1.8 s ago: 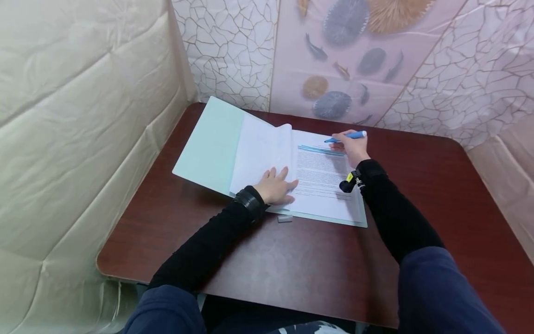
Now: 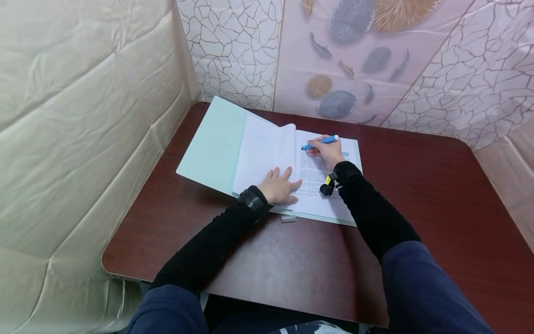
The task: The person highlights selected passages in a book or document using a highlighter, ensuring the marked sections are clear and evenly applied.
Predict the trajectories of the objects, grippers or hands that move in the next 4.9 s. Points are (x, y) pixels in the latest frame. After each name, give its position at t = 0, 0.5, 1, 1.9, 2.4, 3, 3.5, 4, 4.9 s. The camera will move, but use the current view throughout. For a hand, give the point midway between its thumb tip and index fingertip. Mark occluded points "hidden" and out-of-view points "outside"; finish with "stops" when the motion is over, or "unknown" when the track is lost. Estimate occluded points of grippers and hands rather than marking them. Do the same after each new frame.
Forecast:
blue highlighter: (321, 142) (318, 142) (318, 142) (321, 142) (323, 142) (327, 143) (328, 143) (331, 143) (334, 144)
right hand: (316, 141) (313, 143) (313, 144) (315, 144) (317, 145) (319, 145) (321, 145) (324, 146) (327, 147)

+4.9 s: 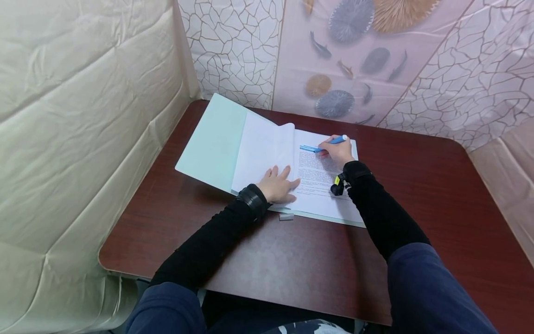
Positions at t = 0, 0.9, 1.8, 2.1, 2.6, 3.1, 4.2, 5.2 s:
blue highlighter: (332, 143) (335, 143) (338, 143) (339, 143) (343, 144) (344, 144) (347, 145) (349, 145)
right hand: (325, 146) (327, 146) (330, 146) (332, 146) (334, 146) (336, 147) (339, 147) (341, 147)

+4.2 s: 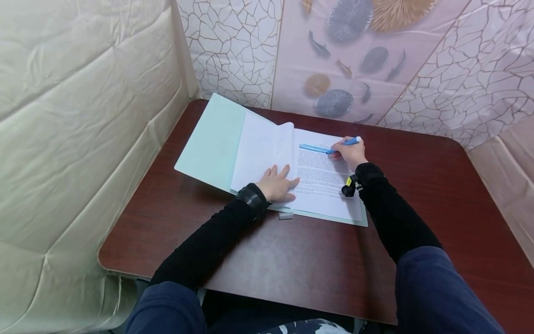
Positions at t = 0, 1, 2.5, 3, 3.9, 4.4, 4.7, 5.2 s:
blue highlighter: (346, 144) (348, 144) (366, 143) (373, 142) (378, 143) (379, 143) (383, 143) (391, 143)
right hand: (338, 146) (340, 147) (359, 137) (365, 138) (371, 139) (371, 139) (375, 138) (385, 137)

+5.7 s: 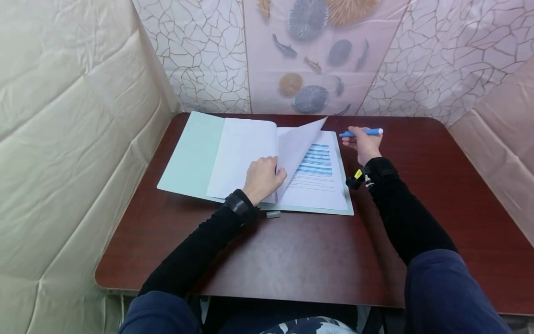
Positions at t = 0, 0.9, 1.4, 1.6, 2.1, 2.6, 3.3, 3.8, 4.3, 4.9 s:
blue highlighter: (361, 134) (351, 134) (338, 134) (332, 135) (322, 137) (313, 137) (302, 134) (300, 136) stops
printed page with two highlighted lines: (294, 152) (265, 151) (248, 157) stops
right hand: (355, 127) (344, 130) (331, 130) (326, 131) (316, 134) (307, 135) (296, 131) (294, 134) (292, 136) (289, 137)

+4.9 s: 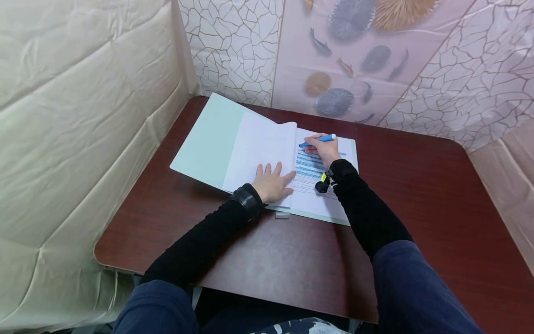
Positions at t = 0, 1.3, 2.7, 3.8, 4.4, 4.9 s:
blue highlighter: (319, 140) (318, 140) (323, 141) (327, 141) stops
right hand: (311, 138) (311, 141) (316, 143) (320, 143) stops

